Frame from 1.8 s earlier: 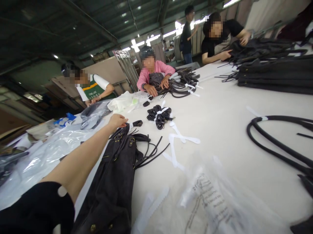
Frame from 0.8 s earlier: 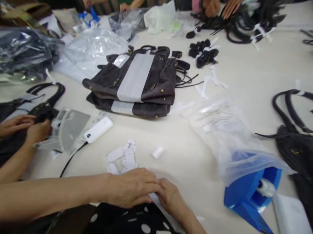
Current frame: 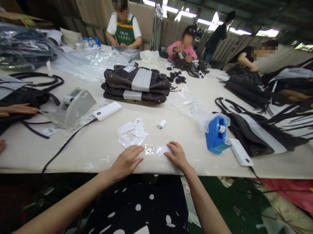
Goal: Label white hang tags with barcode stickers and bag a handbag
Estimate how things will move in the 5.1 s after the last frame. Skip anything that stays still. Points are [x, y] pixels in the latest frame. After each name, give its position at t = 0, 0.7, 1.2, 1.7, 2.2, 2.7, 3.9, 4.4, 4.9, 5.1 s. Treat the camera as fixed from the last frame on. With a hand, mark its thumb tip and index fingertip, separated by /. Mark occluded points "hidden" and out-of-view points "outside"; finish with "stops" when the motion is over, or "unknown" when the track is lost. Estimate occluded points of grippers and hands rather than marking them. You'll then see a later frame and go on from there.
white hang tag in clear sleeve: [156, 151] [163, 150] stops
small curled white backing paper: [161, 124] [161, 124] [163, 126] [164, 137] hidden hidden hidden hidden hidden hidden
translucent plastic bag of labels: [191, 107] [191, 107] [191, 107] [191, 107] [191, 107] [191, 107] [200, 108] [197, 108] [197, 106] [203, 106]
left hand: [141, 158]/[145, 149] [158, 150]/[161, 140] [161, 124]/[165, 123] [170, 131]/[168, 136] [188, 159]/[191, 156] [192, 120]/[187, 118] [208, 102]/[207, 98] [202, 102]/[203, 99] [213, 98]/[209, 96] [217, 96]/[212, 95]
right hand: [166, 153]/[167, 145] [166, 153]/[168, 147] [173, 141]/[172, 138] [180, 141]/[179, 139] [221, 134]/[218, 133] [191, 120]/[188, 122] [196, 110]/[197, 112] [194, 105]/[196, 105] [206, 107]/[203, 108] unknown

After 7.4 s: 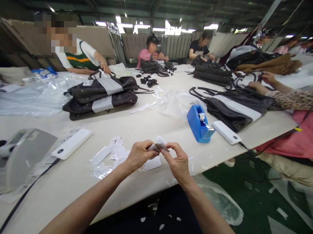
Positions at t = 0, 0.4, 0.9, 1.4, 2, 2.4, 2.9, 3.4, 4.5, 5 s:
stack of barcode sticker sheets: [158, 146] [161, 146] [157, 148] [157, 149] [163, 149] [164, 149] [165, 149] [173, 148] [180, 147] [179, 146]
left hand: [158, 153]/[158, 151] [159, 153]/[158, 154] [155, 154]/[153, 155] [156, 156]/[153, 156] [164, 157]/[164, 153] [164, 156]/[164, 154] [166, 155]/[166, 154] [173, 155]/[176, 140] [180, 152]/[178, 146] [178, 152]/[176, 145]
right hand: [164, 150]/[166, 148] [165, 150]/[165, 144] [164, 150]/[164, 148] [160, 152]/[162, 152] [168, 151]/[168, 151] [170, 152]/[169, 152] [172, 149]/[171, 148] [180, 145]/[179, 147] [181, 143]/[181, 146] [182, 142]/[183, 145]

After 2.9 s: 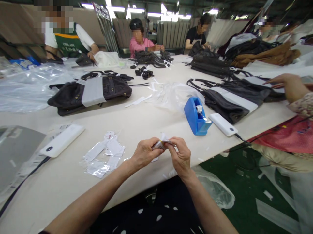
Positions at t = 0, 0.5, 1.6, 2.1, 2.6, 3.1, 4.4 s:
stack of barcode sticker sheets: [161, 143] [169, 142] [176, 140] [175, 140] [174, 141] [176, 140] [170, 135]
left hand: [162, 150]/[162, 148] [169, 149]/[172, 134] [177, 145]/[174, 139] [174, 145]/[172, 139] [172, 146]/[171, 139] [172, 146]/[172, 138] [166, 142]/[166, 134]
right hand: [168, 144]/[167, 143] [176, 139]/[175, 141] [178, 137]/[178, 140] [178, 136]/[179, 139] [178, 135]/[179, 138] [181, 134]/[183, 138] [195, 135]/[195, 138]

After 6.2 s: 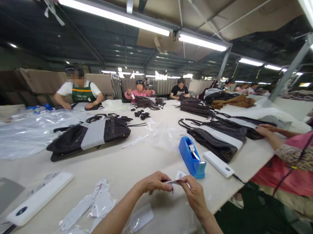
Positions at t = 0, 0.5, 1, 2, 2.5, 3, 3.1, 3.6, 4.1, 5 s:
stack of barcode sticker sheets: [175, 180] [170, 184] [163, 181] [163, 195] [166, 196] [172, 209] [172, 208] [167, 200] [169, 202] [177, 181]
white-backed sticker sheet: hidden hidden hidden hidden hidden hidden hidden hidden [186, 200] [206, 186]
left hand: [173, 192]/[174, 190] [167, 188]/[167, 188] [158, 185]/[160, 184] [161, 198]/[165, 197] [159, 204]/[164, 199] [163, 217]/[170, 209] [163, 217]/[170, 209] [165, 209]/[170, 201] [170, 213]/[175, 203] [176, 188]/[176, 170]
right hand: [180, 181]/[180, 185] [181, 187]/[178, 177] unknown

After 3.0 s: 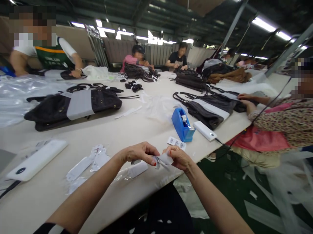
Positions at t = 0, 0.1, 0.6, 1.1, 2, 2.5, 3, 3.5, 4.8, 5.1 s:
stack of barcode sticker sheets: [162, 160] [162, 159] [158, 154] [160, 156] [168, 142] [160, 140] [159, 137] [159, 149] [158, 156] [157, 157]
barcode sticker sheet: [177, 143] [177, 143] [177, 143] [177, 143] [177, 143] [177, 143] [170, 137] hidden [174, 143] [174, 143]
white-backed sticker sheet: hidden hidden hidden [175, 153] [194, 143] [169, 156] [161, 159] [161, 159] hidden hidden
left hand: [155, 165]/[161, 160] [155, 165]/[161, 160] [156, 160]/[161, 155] [161, 162]/[165, 156] [166, 147]/[167, 134] [153, 146]/[155, 132] [155, 142]/[152, 135] [155, 155]/[157, 142] [150, 152]/[150, 153] [149, 154]/[149, 153]
right hand: [167, 152]/[168, 154] [167, 153]/[167, 155] [171, 151]/[165, 153] [177, 153]/[175, 152] [197, 149]/[197, 148] [174, 152]/[174, 153] [173, 140]/[174, 138] [163, 148]/[161, 145] [159, 156]/[159, 156] [158, 156]/[159, 156]

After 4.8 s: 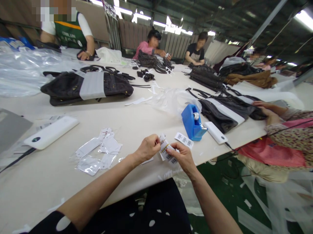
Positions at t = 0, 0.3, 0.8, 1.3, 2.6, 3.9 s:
stack of barcode sticker sheets: [166, 150] [166, 151] [165, 149] [165, 152] [160, 161] [158, 164]
right hand: [168, 150]/[167, 150] [167, 150]/[167, 150] [167, 149]/[166, 149] [165, 150]/[165, 151] [166, 146]/[159, 145] [162, 150]/[164, 152]

